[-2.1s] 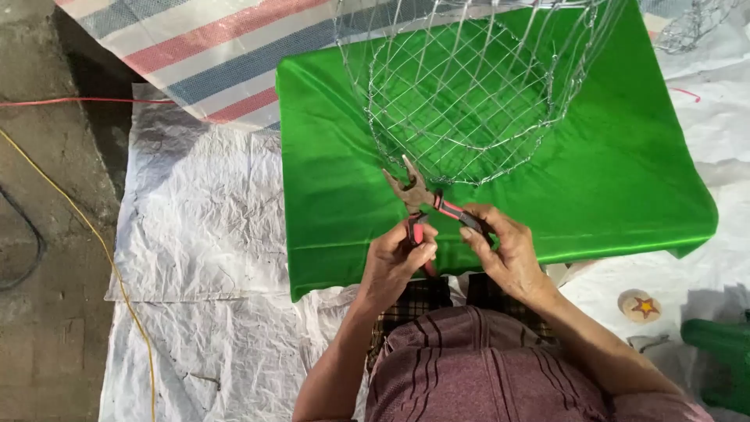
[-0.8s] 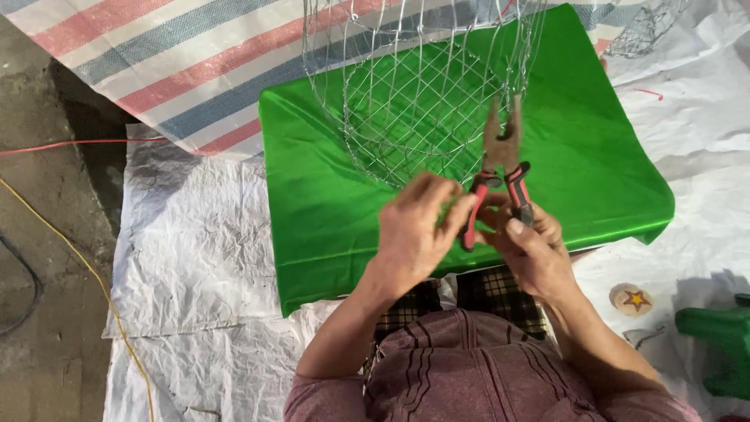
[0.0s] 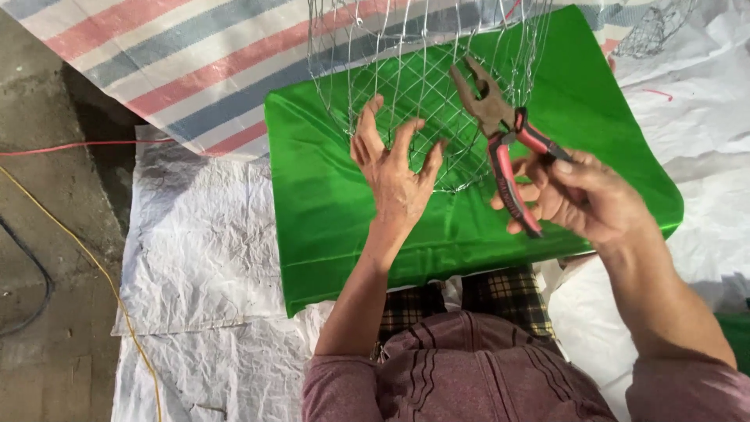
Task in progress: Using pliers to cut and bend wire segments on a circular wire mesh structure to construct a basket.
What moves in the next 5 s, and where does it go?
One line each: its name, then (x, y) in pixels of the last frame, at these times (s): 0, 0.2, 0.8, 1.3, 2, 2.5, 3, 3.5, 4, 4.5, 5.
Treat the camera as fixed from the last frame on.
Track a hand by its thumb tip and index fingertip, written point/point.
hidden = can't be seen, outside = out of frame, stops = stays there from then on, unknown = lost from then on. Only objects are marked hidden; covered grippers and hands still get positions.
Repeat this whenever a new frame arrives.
pliers with red and black handles: (504, 129) (505, 117) (514, 107) (503, 110) (484, 177) (510, 159) (472, 159) (474, 145) (467, 154) (456, 144) (449, 136)
round wire mesh basket: (424, 89) (424, 84) (425, 83) (421, 104) (430, 100) (430, 100) (432, 103) (429, 97) stops
left hand: (445, 141)/(422, 125) (444, 138)/(419, 134) (441, 141)/(417, 148) (443, 139)/(417, 149) (476, 199)/(482, 190) (450, 172)/(450, 158) (405, 155)/(405, 144) (420, 146)/(418, 127) (417, 144)/(417, 129) stops
right hand: (556, 168)/(526, 143) (565, 152)/(543, 157) (571, 145)/(531, 120) (555, 155)/(521, 135) (523, 218)/(502, 192) (539, 190)/(510, 192) (499, 183)/(500, 202) (505, 174)/(482, 178) (495, 181)/(476, 190) (480, 173)/(471, 180) (478, 162)/(480, 176)

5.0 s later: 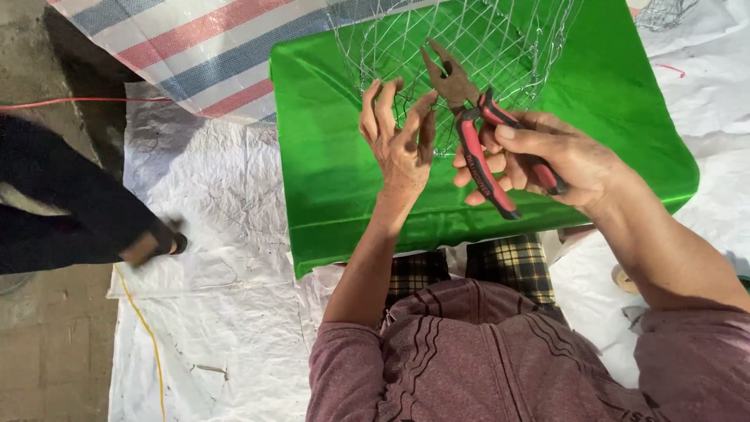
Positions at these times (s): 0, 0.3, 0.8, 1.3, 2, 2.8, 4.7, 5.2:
pliers with red and black handles: (470, 105) (470, 104) (469, 115) (474, 114) (456, 103) (550, 128) hidden (644, 67)
round wire mesh basket: (448, 61) (450, 61) (449, 60) (450, 58) (451, 48) (450, 56) (486, 54) (489, 44)
left hand: (432, 110)/(432, 95) (428, 111)/(432, 94) (432, 111)/(432, 98) (431, 108)/(433, 98) (431, 109)/(432, 99) (357, 76)/(346, 51) (440, 84)/(431, 88) (470, 127)/(473, 114)
right hand: (499, 134)/(499, 150) (495, 134)/(478, 141) (499, 136)/(501, 153) (517, 122)/(510, 145) (496, 120)/(487, 139) (552, 171)/(535, 151) unknown

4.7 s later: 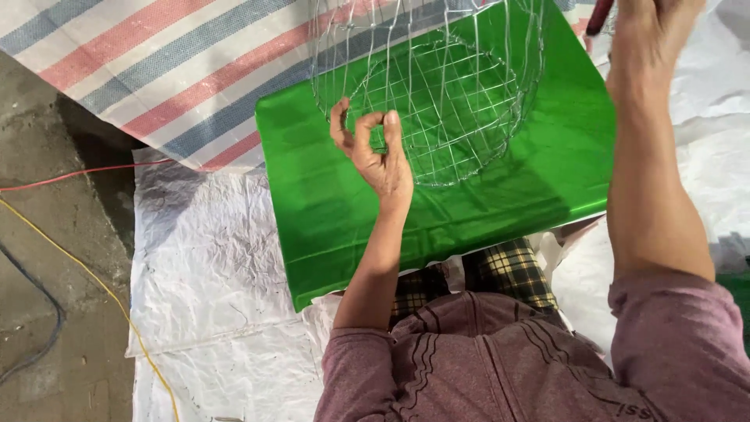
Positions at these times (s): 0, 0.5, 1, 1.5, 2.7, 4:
pliers with red and black handles: hidden (562, 81) (465, 151) (367, 101) (355, 20) (353, 20)
round wire mesh basket: (431, 84) (424, 80) (424, 80) (423, 77) (415, 88) (414, 87)
left hand: (396, 115)/(389, 120) (424, 151)/(425, 140) (473, 205)/(473, 181) (388, 160)/(393, 140) (356, 48)/(344, 15) (356, 43)/(346, 12)

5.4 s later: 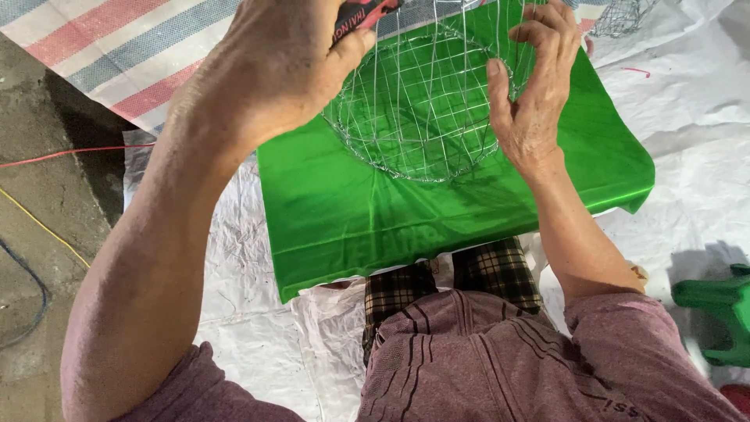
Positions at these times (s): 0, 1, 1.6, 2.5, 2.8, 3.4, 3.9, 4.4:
pliers with red and black handles: (368, 12) (380, 17) (370, 21) (390, 168) (462, 194) (566, 178) (596, 121) (578, 128)
round wire mesh basket: (422, 84) (424, 85) (424, 83) (427, 85) (427, 85) (427, 85) (433, 76) (441, 78)
left hand: (362, 43)/outside (365, 50)/(346, 20) (355, 62)/(345, 78) (386, 205)/(398, 225) (448, 220)/(464, 243) (346, 89)/(330, 69) (352, 41)/(346, 56) (357, 51)/(350, 66)
right hand: (491, 56)/(508, 38) (488, 56)/(507, 39) (495, 56)/(511, 37) (488, 160)/(501, 122) (447, 212)/(447, 231) (549, 189)/(535, 184) (581, 132)/(569, 124) (566, 140)/(557, 127)

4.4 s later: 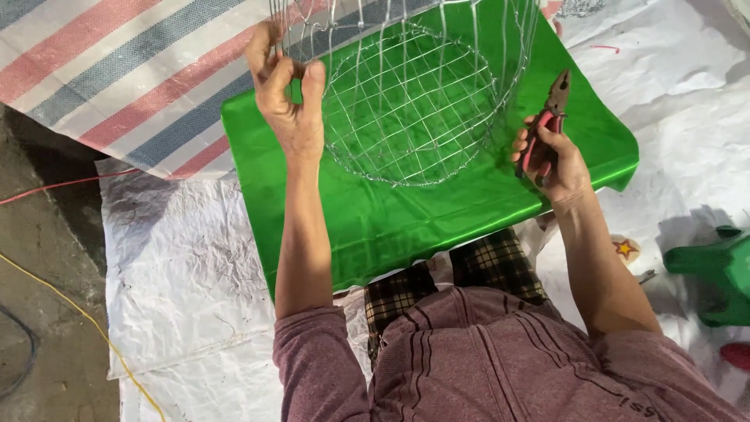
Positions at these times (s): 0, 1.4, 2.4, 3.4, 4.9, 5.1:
pliers with red and black handles: (551, 117) (542, 116) (515, 134) (495, 121) (483, 150) (472, 138)
round wire mesh basket: (408, 84) (368, 93) (377, 99) (385, 95) stops
left hand: (321, 65)/(316, 81) (363, 107)/(353, 102) (368, 175)/(316, 165) (370, 169)/(344, 159) stops
right hand: (541, 130)/(530, 118) (539, 129)/(533, 121) (540, 181)/(518, 160) (518, 168)/(511, 144) (510, 188)/(500, 159) (498, 180)/(485, 149)

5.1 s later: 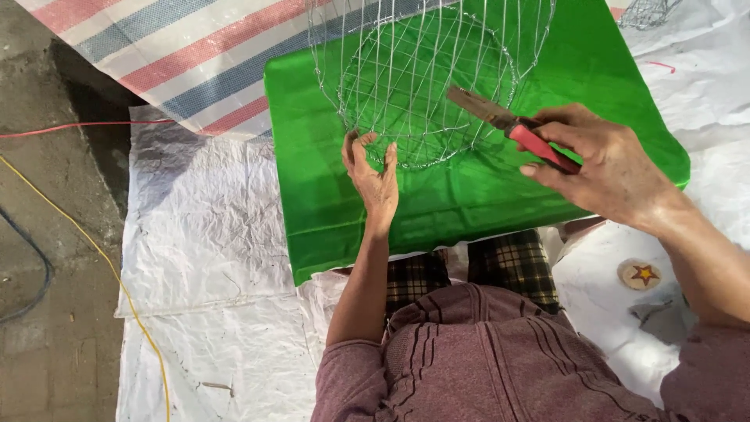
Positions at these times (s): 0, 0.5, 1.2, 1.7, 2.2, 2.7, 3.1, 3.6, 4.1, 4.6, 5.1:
pliers with red and black handles: (512, 125) (503, 119) (498, 138) (498, 140) (493, 157) (463, 167) (440, 185) (415, 204) (390, 184) (400, 171) (399, 171)
left hand: (396, 146)/(377, 138) (395, 147)/(377, 138) (395, 147)/(376, 139) (396, 147)/(377, 138) (396, 147)/(377, 139) (397, 143)/(371, 132) (443, 220)/(440, 199) (426, 228)/(433, 224) (390, 219)/(414, 221) (394, 203)/(421, 213) (397, 202)/(413, 219)
right hand: (531, 173)/(524, 138) (527, 171)/(519, 151) (523, 178)/(519, 144) (523, 161)/(526, 151) (513, 193)/(508, 166) (476, 208)/(475, 203) (455, 226)/(466, 232) (425, 235)/(429, 225) (510, 136)/(547, 94) (497, 125)/(525, 92) (490, 129)/(508, 100)

